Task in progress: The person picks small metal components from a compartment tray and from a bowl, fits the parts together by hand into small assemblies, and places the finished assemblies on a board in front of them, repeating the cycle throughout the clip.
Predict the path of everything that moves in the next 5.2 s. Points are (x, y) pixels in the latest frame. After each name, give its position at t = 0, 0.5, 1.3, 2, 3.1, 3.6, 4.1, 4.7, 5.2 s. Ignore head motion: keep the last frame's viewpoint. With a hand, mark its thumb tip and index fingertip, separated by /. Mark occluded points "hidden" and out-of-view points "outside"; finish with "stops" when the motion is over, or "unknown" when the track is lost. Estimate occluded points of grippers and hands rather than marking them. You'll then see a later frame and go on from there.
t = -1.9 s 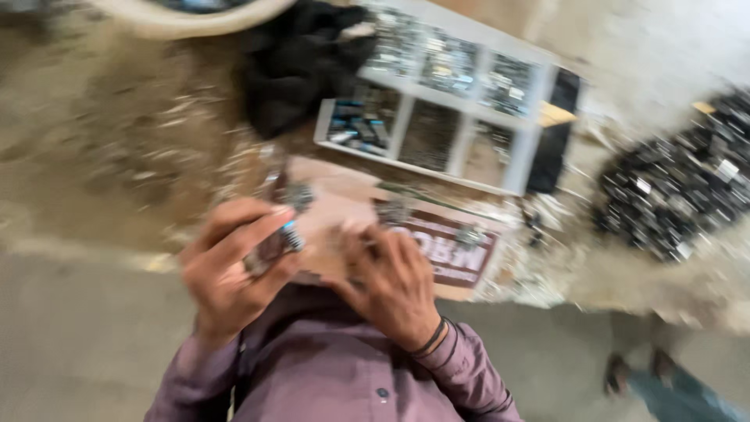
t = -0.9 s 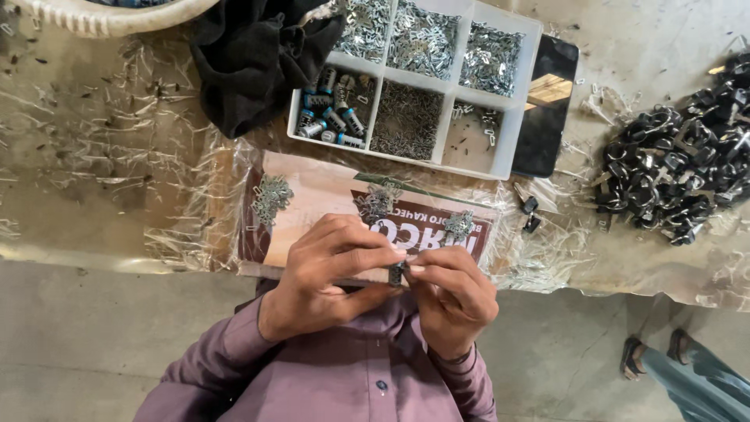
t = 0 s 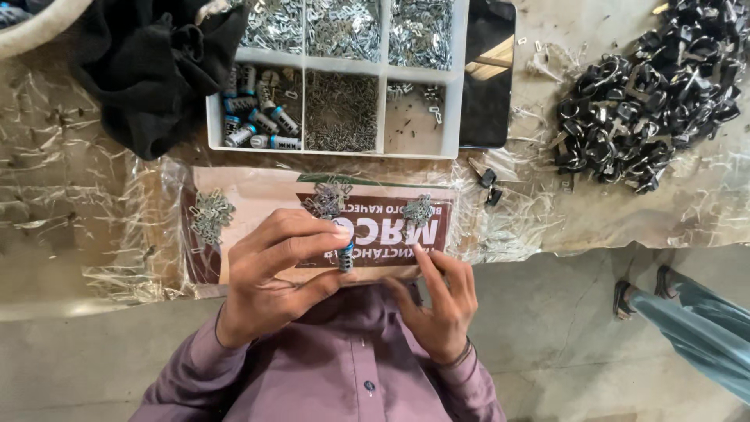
grey lock cylinder with blue cap: (346, 257) (371, 275) (376, 273) (372, 280) (370, 281) (360, 282) (320, 267) (335, 262) (362, 264)
left hand: (345, 274)/(341, 238) (373, 292)/(370, 261) (370, 295)/(376, 254) (366, 295)/(370, 260) (365, 305)/(367, 262) (351, 296)/(354, 266) (321, 290)/(312, 249) (335, 284)/(332, 242) (359, 288)/(357, 244)
right hand: (390, 277)/(419, 243) (401, 309)/(405, 303) (395, 262)/(415, 259) (387, 271)/(395, 254) (384, 303)/(395, 296) (373, 283)/(380, 275) (347, 272)/(361, 251) (377, 286)/(377, 282) (381, 258)/(384, 254)

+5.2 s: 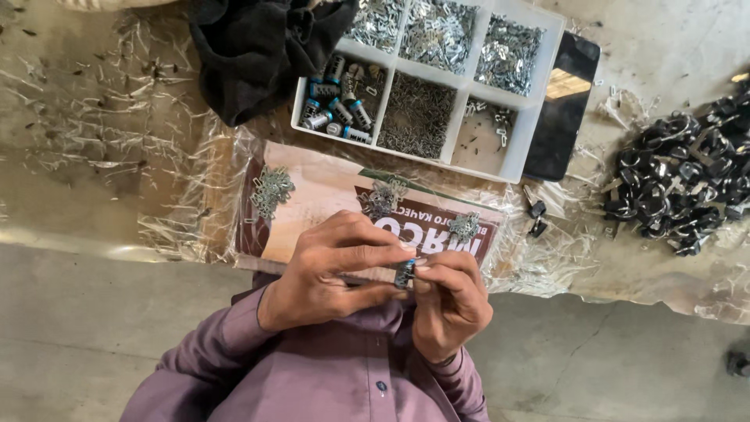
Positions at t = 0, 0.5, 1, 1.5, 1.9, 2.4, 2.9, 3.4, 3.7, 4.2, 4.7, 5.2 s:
grey lock cylinder with blue cap: (404, 273) (398, 279) (176, 247) (211, 236) (281, 254) (369, 288) (373, 280) (365, 272) (277, 221) (366, 264) (394, 272) (410, 284)
left hand: (394, 296)/(406, 252) (387, 296)/(401, 257) (200, 262)/(153, 222) (227, 254)/(193, 211) (293, 278)/(277, 233) (358, 312)/(367, 264) (365, 295)/(370, 259) (359, 289)/(363, 250) (287, 240)/(265, 201) (355, 282)/(360, 241) (385, 290)/(395, 250) (403, 303)/(413, 264)
right hand: (418, 271)/(423, 267) (417, 275)/(424, 256) (266, 269)/(259, 230) (298, 272)/(311, 221) (345, 288)/(335, 281) (381, 321)/(387, 304) (389, 282)/(401, 279) (385, 278)/(395, 266) (313, 271)/(326, 227) (395, 278)/(397, 274) (444, 256)/(449, 251) (420, 290)/(426, 285)

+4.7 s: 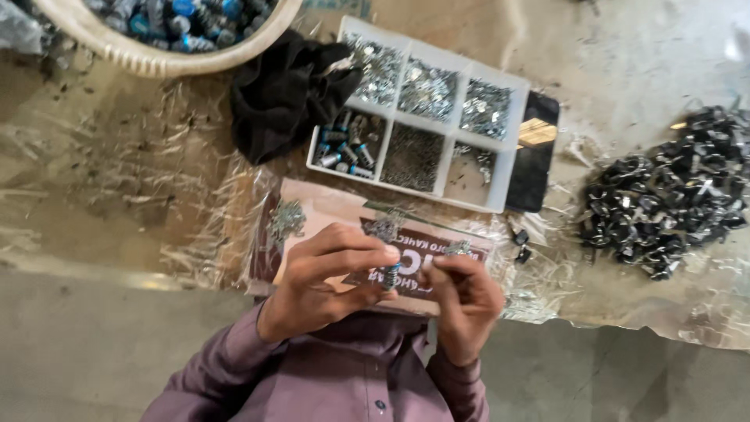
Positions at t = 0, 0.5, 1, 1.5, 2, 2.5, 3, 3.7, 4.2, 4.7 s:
grey lock cylinder with blue cap: (389, 275) (403, 286) (419, 281) (436, 268) (440, 278) (413, 274) hidden hidden hidden hidden
pair of black-headed keys: (521, 245) (521, 245) (521, 245) (498, 275) (447, 287) (420, 277) hidden hidden hidden hidden
pair of black-headed keys: hidden hidden hidden hidden hidden hidden hidden hidden (597, 188) (578, 211)
left hand: (382, 293)/(390, 255) (397, 306)/(405, 267) (399, 291)/(421, 273) (432, 280)/(444, 259) (434, 284)/(440, 265) (407, 285)/(408, 263) (346, 270)/(342, 253) (355, 250)/(354, 235) (367, 247)/(366, 234) (363, 240)/(362, 228)
right hand: (431, 268)/(435, 263) (412, 298)/(417, 292) (458, 285)/(473, 264) (512, 277)/(528, 269) (466, 291)/(480, 279) (425, 282)/(432, 268) (531, 214)/(560, 166) (624, 172)/(633, 171) (608, 189)/(623, 181) (598, 228)/(602, 219)

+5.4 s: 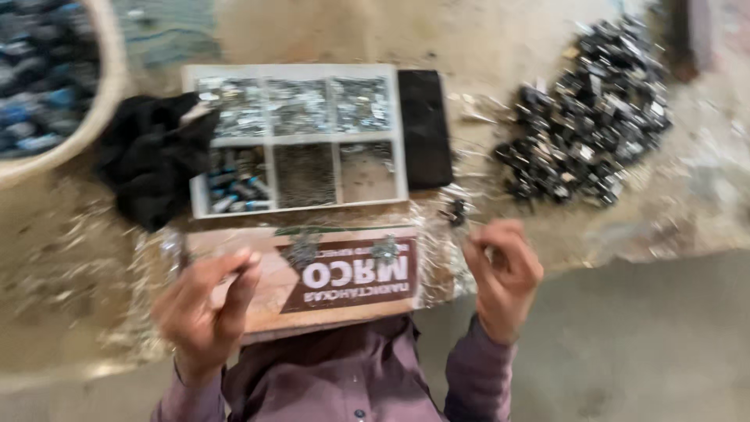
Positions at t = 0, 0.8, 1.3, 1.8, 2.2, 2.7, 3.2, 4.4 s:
grey lock cylinder with blue cap: hidden hidden (288, 219) (303, 216) (259, 148) (232, 108) (233, 104) (229, 130)
left hand: (249, 264)/(240, 253) (255, 199)/(261, 182) (266, 228)/(273, 216) (302, 231)/(287, 194) (262, 166)/(249, 112) (241, 129)/(213, 84) (246, 128)/(214, 80) (239, 156)/(213, 110)
right hand: (464, 242)/(475, 237) (323, 313)/(320, 304) (329, 248)/(338, 221) (308, 230)/(317, 218) (294, 145)/(301, 143) (276, 106)/(283, 100) (266, 88)/(269, 77) (274, 125)/(278, 106)

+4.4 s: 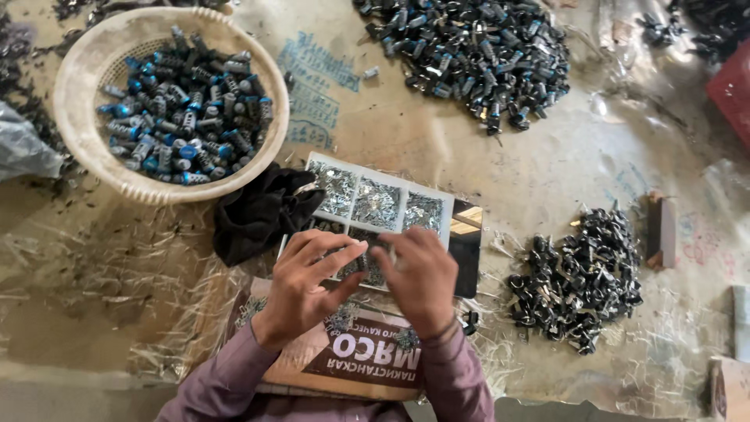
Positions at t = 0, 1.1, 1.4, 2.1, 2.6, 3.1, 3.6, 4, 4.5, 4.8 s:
grey lock cylinder with blue cap: (362, 259) (358, 271) (358, 266) (357, 263) (352, 268) (350, 270) (350, 265) (347, 260) (342, 264) (348, 271)
right hand: (375, 251)/(384, 239) (381, 248)/(385, 244) (375, 265)/(372, 260) (370, 264)/(373, 253) (372, 270)/(376, 260) (364, 274)/(371, 266) (368, 257)/(377, 260) (360, 266)/(362, 259) (356, 272)/(357, 262) (361, 264)/(370, 260)

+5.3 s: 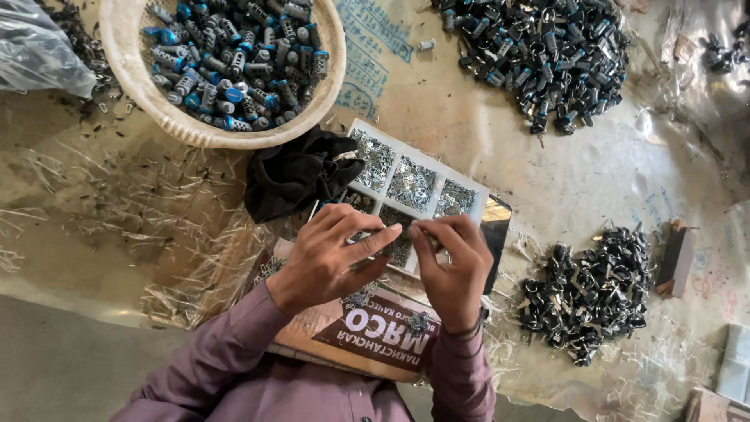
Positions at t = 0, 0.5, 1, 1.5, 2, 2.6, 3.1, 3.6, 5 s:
grey lock cylinder with blue cap: (389, 246) (391, 245) (385, 247) (388, 241) (378, 240) (381, 265) (380, 257) (380, 251) (376, 280)
left hand: (386, 258)/(399, 229) (388, 261)/(395, 228) (384, 260)/(393, 231) (383, 251)/(395, 222) (379, 253)/(377, 223) (380, 274)/(380, 250) (382, 269)/(385, 243) (382, 263)/(383, 235) (378, 291)/(370, 267)
right hand: (416, 234)/(423, 226) (401, 253)/(408, 239) (404, 237)/(416, 225) (407, 242)/(409, 239) (393, 240)/(399, 231) (414, 244)/(423, 237) (412, 243)/(416, 240) (391, 251)/(392, 246) unknown

